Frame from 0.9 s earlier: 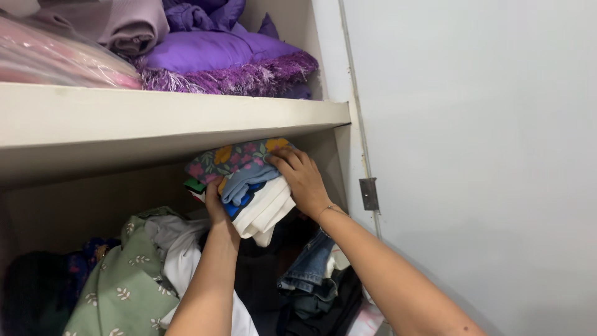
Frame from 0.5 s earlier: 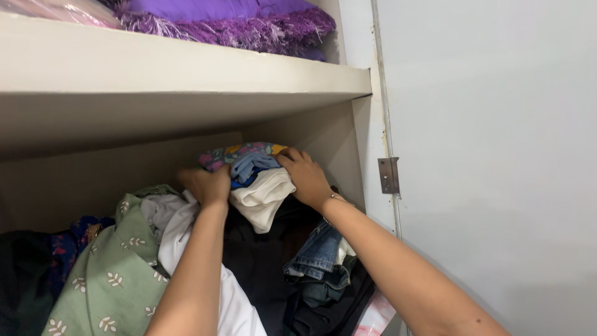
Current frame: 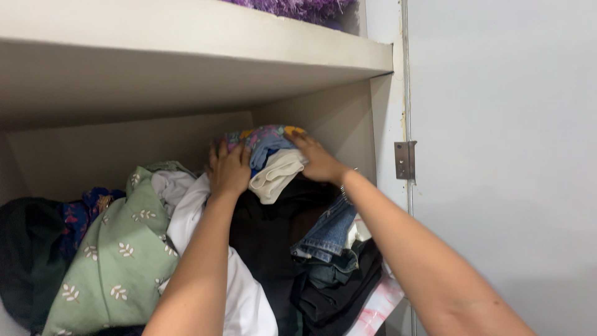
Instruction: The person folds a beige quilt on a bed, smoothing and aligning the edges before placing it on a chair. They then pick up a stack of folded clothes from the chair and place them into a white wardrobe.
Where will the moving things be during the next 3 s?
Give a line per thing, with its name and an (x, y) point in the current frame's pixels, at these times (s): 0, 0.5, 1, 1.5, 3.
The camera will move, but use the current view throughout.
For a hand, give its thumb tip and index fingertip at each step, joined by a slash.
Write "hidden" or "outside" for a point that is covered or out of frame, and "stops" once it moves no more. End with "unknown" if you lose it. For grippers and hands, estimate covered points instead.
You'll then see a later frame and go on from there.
stack of folded clothes: (268, 161) (261, 152) (222, 149) (222, 149) hidden
white wardrobe door: (508, 163) (508, 163) (508, 163) (508, 163) (357, 201)
left hand: (247, 149)/(243, 142) (235, 123)/(234, 120) (268, 152)/(270, 136) (367, 161)/(386, 139) (285, 214)/(296, 164)
right hand: (296, 168)/(284, 132) (298, 152)/(286, 125) (298, 157)/(290, 132) outside (307, 171)/(300, 191)

